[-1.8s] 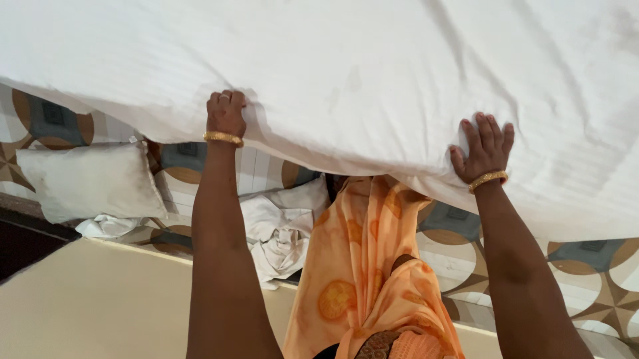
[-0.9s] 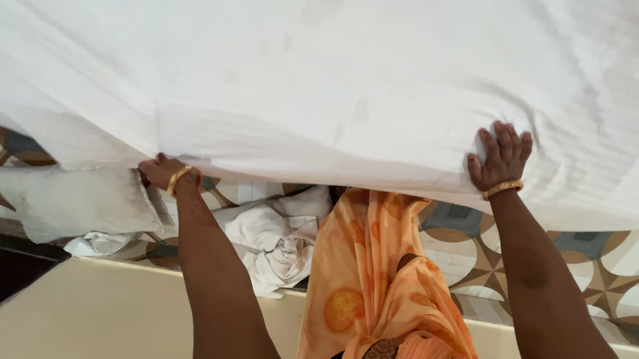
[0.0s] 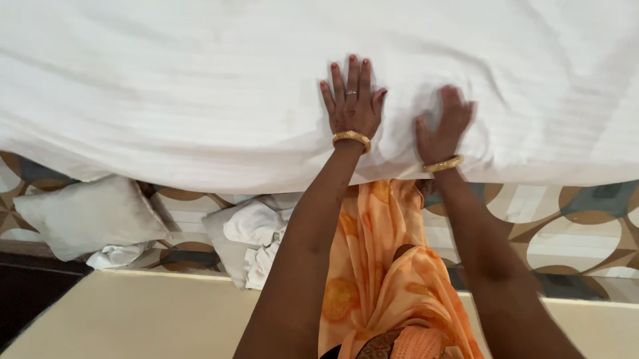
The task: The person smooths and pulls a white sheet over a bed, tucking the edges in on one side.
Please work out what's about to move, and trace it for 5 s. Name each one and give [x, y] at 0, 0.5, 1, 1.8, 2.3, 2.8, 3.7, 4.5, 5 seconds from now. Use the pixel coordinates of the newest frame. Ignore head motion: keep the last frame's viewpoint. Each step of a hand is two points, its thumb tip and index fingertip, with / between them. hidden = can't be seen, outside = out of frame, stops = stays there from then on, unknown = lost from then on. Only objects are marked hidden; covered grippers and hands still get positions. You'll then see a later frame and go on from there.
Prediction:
white bed sheet: [319, 92] [377, 83] [409, 77] [415, 51] outside outside outside outside outside
left hand: [384, 92]/[365, 60] [381, 89]/[371, 62] [374, 92]/[367, 65] [375, 92]/[366, 67] [386, 62]/[362, 40] outside outside stops
right hand: [416, 118]/[436, 92] [588, 101]/[627, 80] [406, 123]/[411, 83] [454, 78]/[458, 35] outside outside outside outside outside

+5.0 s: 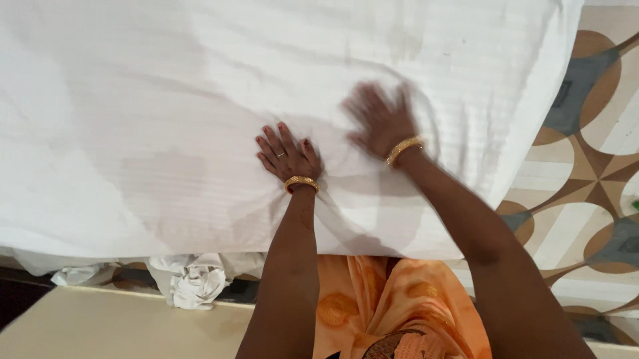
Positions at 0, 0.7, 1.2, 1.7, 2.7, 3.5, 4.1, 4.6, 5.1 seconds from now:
white bed sheet: [275, 125] [273, 153] [273, 184] [278, 206] [308, 210] [296, 198] [298, 201] [298, 204] [306, 205]
left hand: [305, 140]/[279, 123] [304, 137]/[281, 121] [362, 179]/[352, 151] [377, 268]/[382, 257] [370, 254]/[369, 242] [336, 238]/[337, 231] [327, 231]/[329, 229] [347, 249]/[350, 247] [350, 237]/[346, 235]
right hand: [354, 134]/[355, 100] [385, 191]/[405, 165] [435, 180]/[471, 162] [440, 176]/[473, 162] [397, 259]/[407, 247] [422, 243]/[415, 237] [431, 242]/[428, 242] [398, 230]/[386, 223] [425, 251]/[424, 253]

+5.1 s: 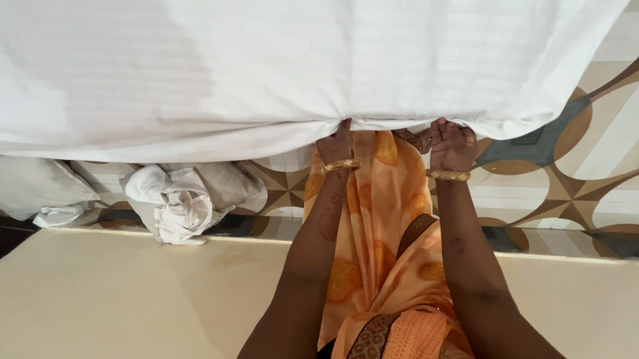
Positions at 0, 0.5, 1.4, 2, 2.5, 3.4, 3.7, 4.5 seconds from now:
white bed sheet: [285, 72] [280, 71] [281, 72] [275, 61] [270, 63] [269, 53] [261, 59] [261, 66]
left hand: [348, 118]/[343, 120] [350, 117]/[352, 110] [364, 113]/[357, 116] [361, 106]/[362, 113] [379, 127]/[375, 121] [392, 128]/[388, 115] [397, 142]/[390, 112] [398, 137]/[386, 112]
right hand: [453, 125]/[452, 127] [438, 116]/[423, 110] [442, 112]/[445, 114] [438, 109]/[434, 120] [413, 137]/[427, 121] [410, 126]/[416, 117] [406, 146]/[418, 116] [417, 136]/[437, 110]

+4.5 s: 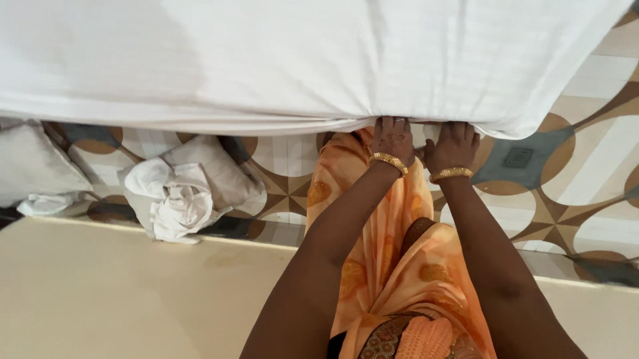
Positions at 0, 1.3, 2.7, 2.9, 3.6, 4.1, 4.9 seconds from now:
white bed sheet: [290, 65] [300, 80] [286, 71] [285, 71] [272, 72] [270, 62] [274, 72]
left hand: [411, 141]/[401, 118] [327, 122]/[321, 116] [326, 95]/[311, 108] [325, 95]/[315, 97] [293, 129]/[288, 114] [296, 119]/[298, 107] [298, 111]/[303, 103]
right hand: [428, 142]/[448, 120] [392, 138]/[410, 117] [347, 148]/[352, 117] [347, 137]/[351, 109] [324, 138]/[327, 111] [325, 133]/[329, 105] [321, 126]/[322, 99]

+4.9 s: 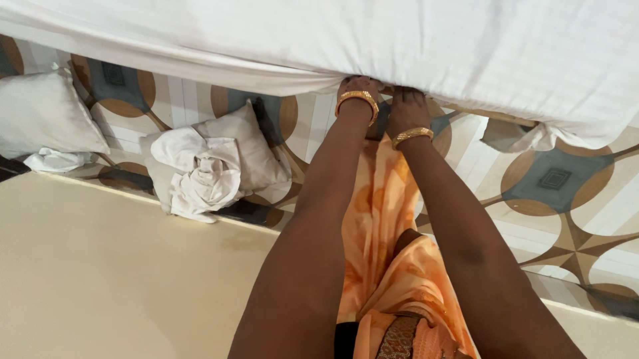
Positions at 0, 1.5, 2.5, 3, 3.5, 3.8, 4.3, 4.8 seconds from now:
white bed sheet: [354, 48] outside [251, 12] [236, 21] [242, 12] [247, 8] [259, 8] [276, 8]
left hand: [371, 92]/[375, 86] [311, 91]/[320, 69] [292, 111]/[285, 96] [293, 90]/[296, 68] [299, 79]/[304, 66] [300, 74]/[303, 70] [302, 77]/[302, 76] [331, 104]/[339, 77]
right hand: [392, 111]/[399, 82] [344, 96]/[352, 91] [338, 73]/[338, 77] [316, 84]/[321, 87] [318, 86]/[319, 75] [314, 109]/[321, 78] [349, 99]/[350, 77] [352, 106]/[347, 78]

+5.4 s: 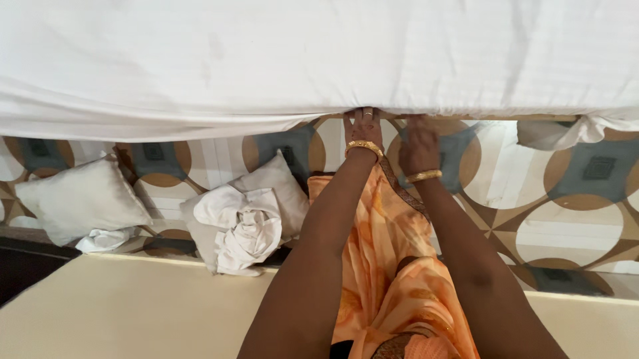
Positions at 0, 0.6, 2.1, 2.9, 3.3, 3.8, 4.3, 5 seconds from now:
white bed sheet: [310, 60] [333, 53] [386, 12] outside outside outside outside outside
left hand: [378, 143]/[375, 107] [411, 132]/[411, 111] [415, 120]/[414, 117] [424, 131]/[419, 131] [419, 132]/[416, 135] [485, 99]/[475, 82] [573, 15]/outside [564, 16]/outside
right hand: [404, 142]/[408, 115] [418, 137]/[420, 111] [518, 132]/[514, 115] [503, 116]/[505, 115] [554, 29]/outside [589, 8]/outside [587, 13]/outside [614, 61]/[629, 19]

